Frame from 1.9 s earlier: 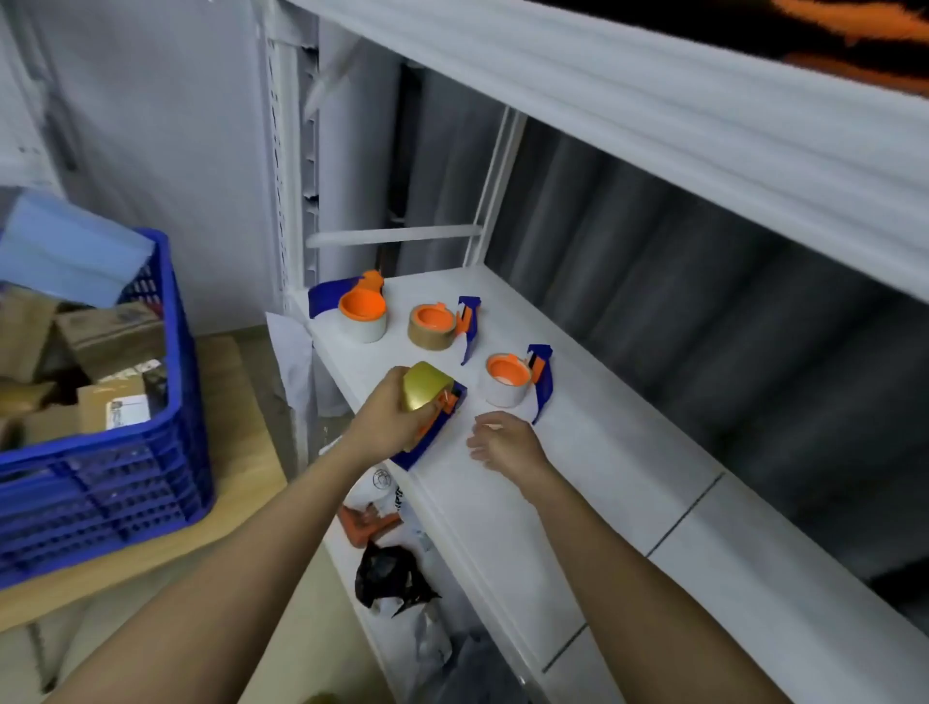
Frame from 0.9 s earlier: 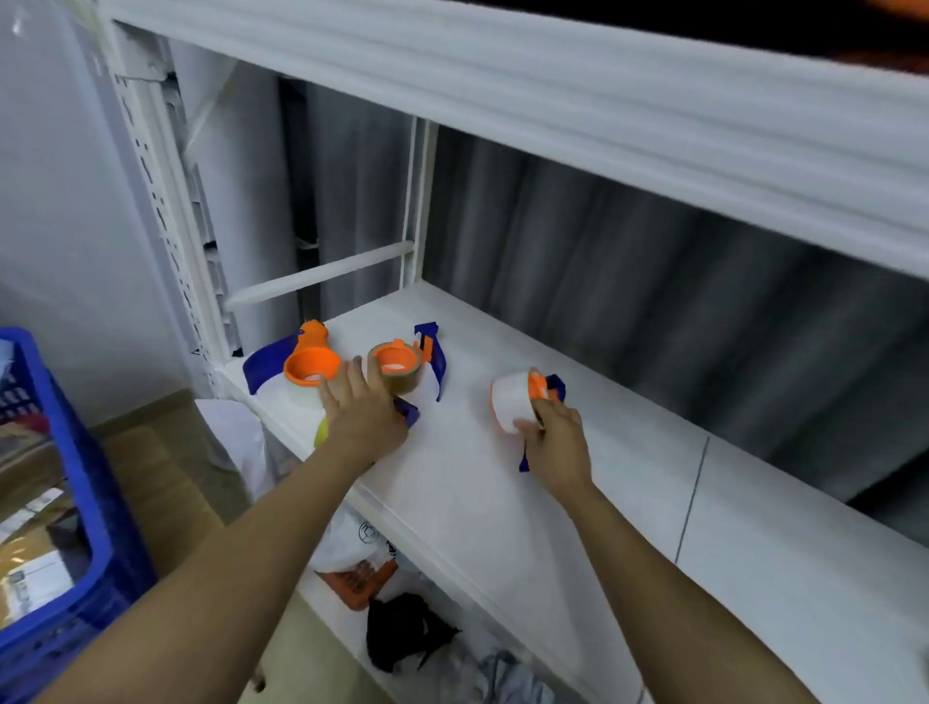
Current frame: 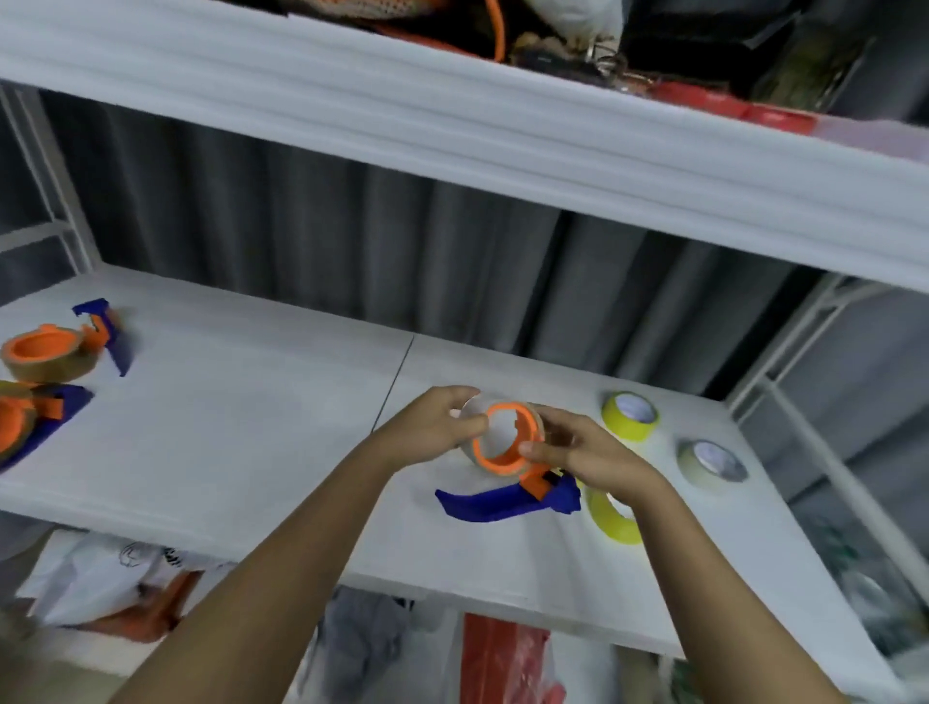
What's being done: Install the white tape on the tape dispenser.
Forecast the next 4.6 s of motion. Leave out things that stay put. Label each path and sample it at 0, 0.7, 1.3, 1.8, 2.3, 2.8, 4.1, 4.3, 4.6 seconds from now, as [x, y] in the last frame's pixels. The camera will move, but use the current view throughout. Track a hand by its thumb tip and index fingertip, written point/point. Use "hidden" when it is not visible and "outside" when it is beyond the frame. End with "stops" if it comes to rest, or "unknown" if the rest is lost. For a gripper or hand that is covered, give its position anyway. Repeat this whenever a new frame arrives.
blue and orange tape dispenser: [511, 467] [547, 494] [572, 484] [633, 532] [702, 575] [662, 544] [702, 536] [724, 541] [725, 548]
white tape roll: [498, 434] [544, 457] [576, 463] [658, 492] [727, 525] [796, 540] [829, 548] stops
yellow tape roll: [617, 514] [617, 514] [617, 514] [617, 514] [617, 514] [617, 514] [701, 500] [701, 506] [719, 511]
left hand: [486, 416]/[489, 392] [529, 432]/[548, 409] [553, 440]/[567, 407] [655, 438]/[654, 431] [704, 471]/[704, 473] [648, 459]/[656, 468] [698, 461]/[694, 462] [717, 463]/[716, 465] [725, 475]/[718, 469]
right hand: [516, 448]/[508, 409] [568, 477]/[564, 441] [602, 481]/[602, 432] [676, 505]/[651, 465] [713, 539]/[728, 488] [771, 566]/[798, 503] [746, 488]/[715, 474] [741, 496]/[713, 479] [760, 502]/[743, 475]

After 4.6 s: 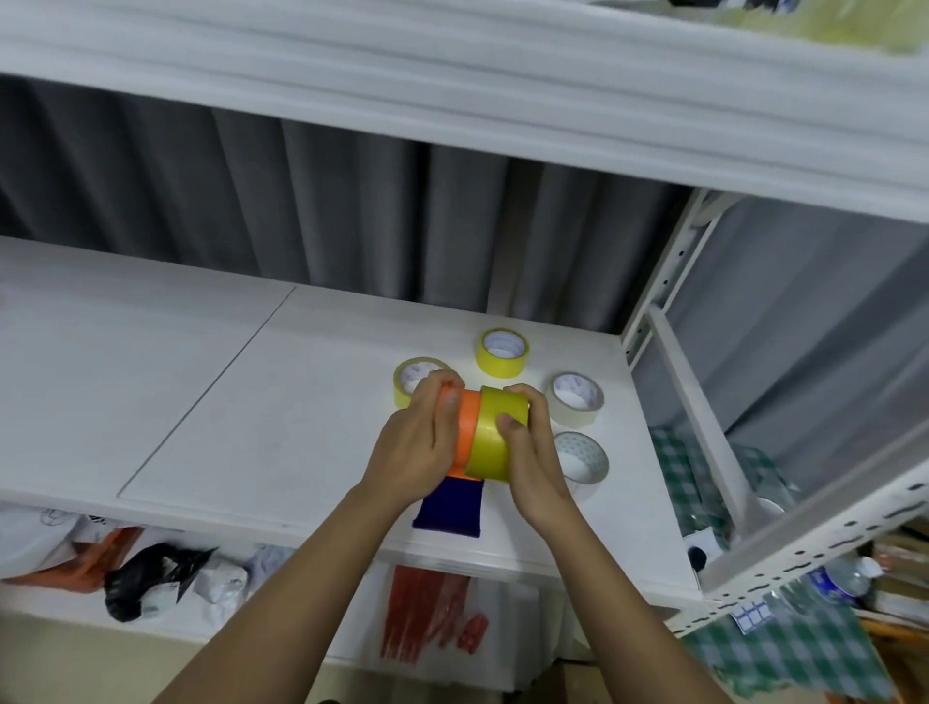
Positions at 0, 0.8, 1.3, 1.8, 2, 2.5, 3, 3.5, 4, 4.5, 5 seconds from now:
blue and orange tape dispenser: [457, 464] [453, 466] [459, 448] [476, 468] [467, 471] [467, 480] [471, 492] [472, 495] [474, 492] [482, 489] [475, 493]
yellow tape roll: [496, 433] [486, 422] [476, 421] [473, 432] [471, 424] [479, 447] [483, 460] [480, 464] [483, 459] [492, 460] [482, 470]
left hand: [452, 390]/[468, 387] [461, 371]/[474, 375] [470, 384]/[451, 368] [424, 346]/[468, 383] [423, 345]/[455, 385] [475, 436]/[469, 439] [476, 457]/[492, 454] [468, 468]/[496, 453] [472, 459]/[495, 427] [484, 444]/[503, 415] [480, 476]/[487, 422]
right hand: [497, 416]/[497, 392] [500, 390]/[490, 380] [520, 389]/[498, 411] [491, 431]/[485, 398] [494, 425]/[480, 408] [502, 443]/[495, 414] [466, 501]/[493, 428] [474, 474]/[490, 432] [484, 470]/[488, 439] [489, 481]/[499, 418] [496, 443]/[487, 426]

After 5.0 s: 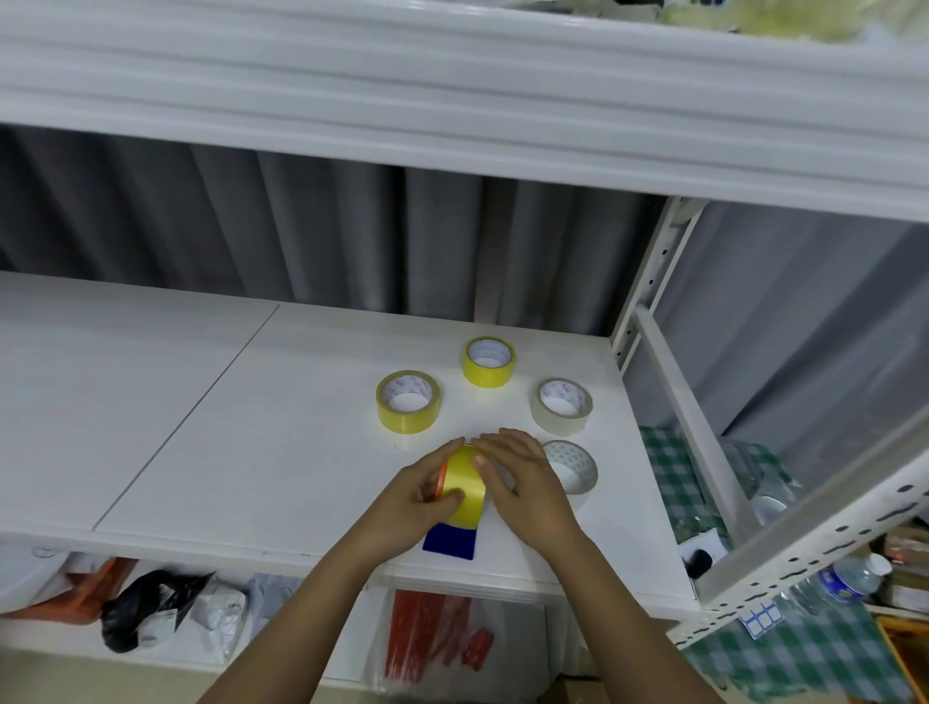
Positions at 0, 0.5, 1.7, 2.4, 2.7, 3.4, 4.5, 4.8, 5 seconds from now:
blue and orange tape dispenser: [456, 511] [462, 512] [444, 519] [445, 493] [446, 489] [448, 494] [452, 510] [442, 511] [438, 500]
yellow tape roll: [463, 486] [476, 487] [456, 493] [439, 496] [440, 485] [434, 479] [431, 493] [420, 498] [414, 496]
left hand: [460, 492]/[466, 436] [477, 465]/[481, 436] [457, 465]/[468, 438] [431, 465]/[428, 483] [427, 459]/[433, 457] [461, 489]/[438, 461] [458, 505]/[430, 479] [437, 477]/[428, 478] [427, 482]/[413, 488]
right hand: [476, 457]/[466, 440] [481, 500]/[476, 445] [479, 484]/[479, 477] [479, 472]/[474, 476] [469, 464]/[451, 466] [439, 451]/[446, 461] [471, 473]/[474, 474] [462, 484]/[473, 509] [462, 488]/[470, 497]

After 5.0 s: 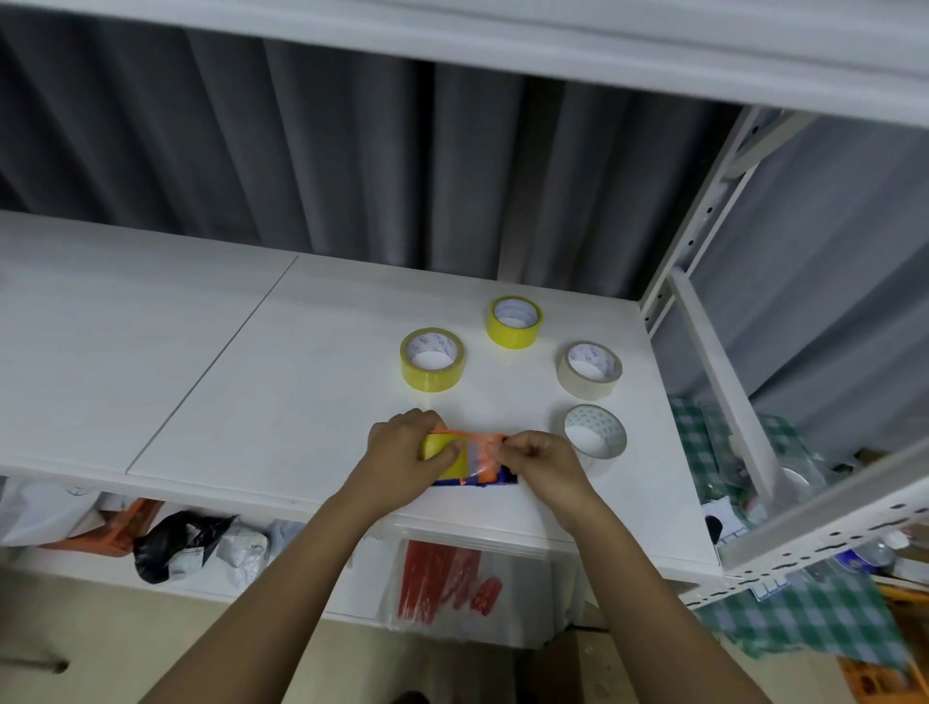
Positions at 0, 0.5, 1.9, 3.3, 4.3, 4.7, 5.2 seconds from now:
blue and orange tape dispenser: [467, 459] [480, 460] [473, 444] [468, 443] [467, 438] stops
yellow tape roll: [443, 454] [451, 460] [446, 446] [438, 444] [438, 439] stops
left hand: [456, 441]/[442, 446] [463, 443]/[450, 454] [437, 425]/[430, 431] [473, 440]/[432, 434] [471, 436]/[425, 430] [477, 436]/[427, 419] [472, 435]/[423, 420]
right hand: [490, 448]/[499, 457] [516, 448]/[521, 466] [516, 428]/[522, 443] [509, 422]/[512, 442] [505, 406]/[509, 430] [514, 412]/[520, 437] [512, 408]/[512, 426]

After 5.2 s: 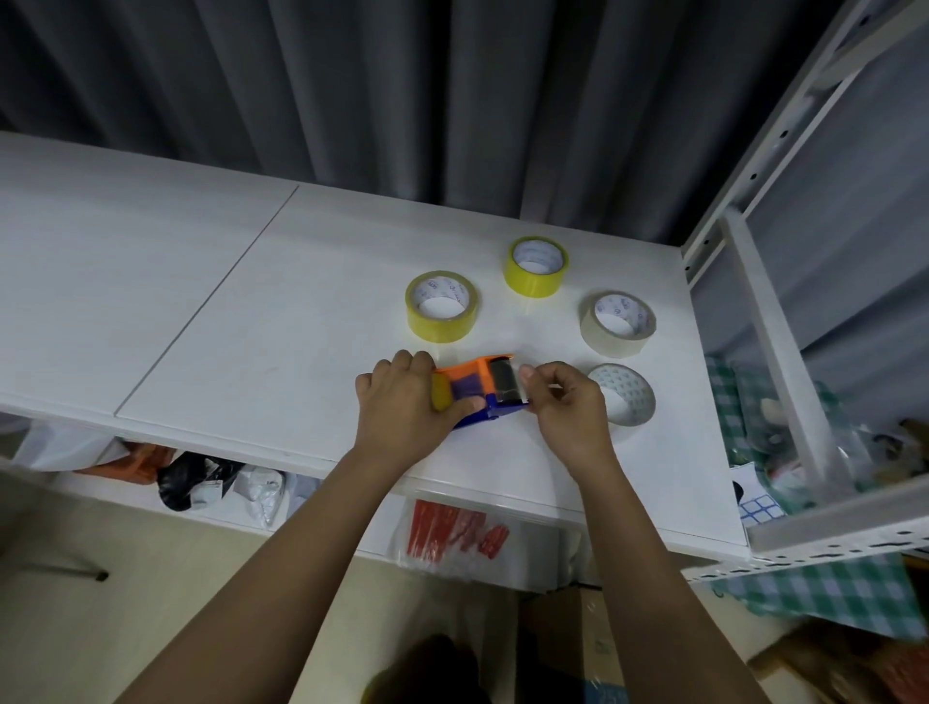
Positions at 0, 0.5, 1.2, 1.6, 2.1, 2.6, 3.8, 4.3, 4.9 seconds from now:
blue and orange tape dispenser: [470, 392] [458, 401] [427, 402] [437, 381] [437, 382] [441, 382] [437, 380] [434, 378] [410, 386]
yellow tape roll: [438, 392] [425, 406] [395, 410] [402, 402] [411, 392] [414, 390] [411, 389] [411, 387] [389, 415]
left hand: [479, 394]/[426, 375] [435, 381]/[427, 379] [388, 390]/[406, 364] [464, 420]/[419, 353] [463, 415]/[427, 362] [469, 415]/[432, 362] [462, 403]/[423, 357] [460, 399]/[421, 356] [411, 416]/[398, 355]
right hand: [526, 366]/[525, 387] [528, 368]/[529, 389] [507, 366]/[505, 379] [500, 348]/[497, 362] [479, 360]/[478, 367] [513, 384]/[511, 371] [465, 381]/[450, 363] [470, 389]/[466, 384] [460, 393]/[445, 355]

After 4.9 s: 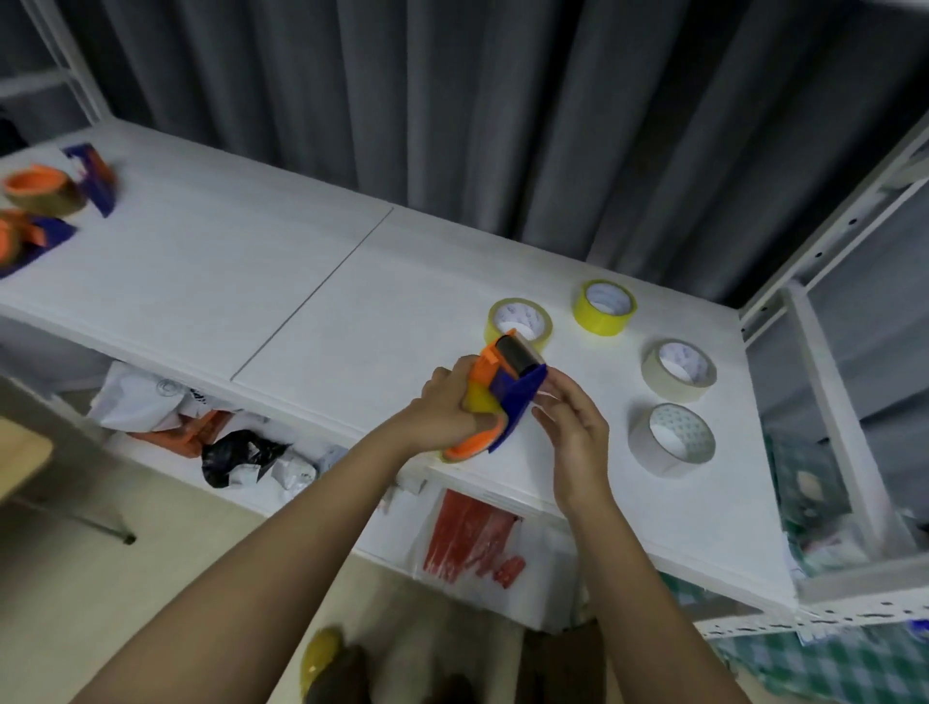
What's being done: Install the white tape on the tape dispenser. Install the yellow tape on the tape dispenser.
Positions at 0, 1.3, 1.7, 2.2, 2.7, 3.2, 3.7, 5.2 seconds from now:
blue and orange tape dispenser: [496, 393] [118, 242] [112, 213] [118, 201] [120, 192] [120, 192] [120, 192] hidden
yellow tape roll: [478, 415] [95, 261] [84, 217] [104, 201] [84, 184] [84, 184] [84, 184] hidden
tape dispenser with white tape: hidden outside outside outside outside outside [58, 186] [502, 367]
left hand: [502, 417]/[491, 364] [11, 212]/[41, 211] outside outside outside outside [32, 163]/[65, 143] [504, 312]/[527, 314]
right hand: [545, 405]/[537, 370] [67, 245]/[98, 255] [53, 189]/[95, 214] [88, 168]/[149, 185] outside/[4, 169] outside [54, 217]/[71, 163] [517, 372]/[544, 338]

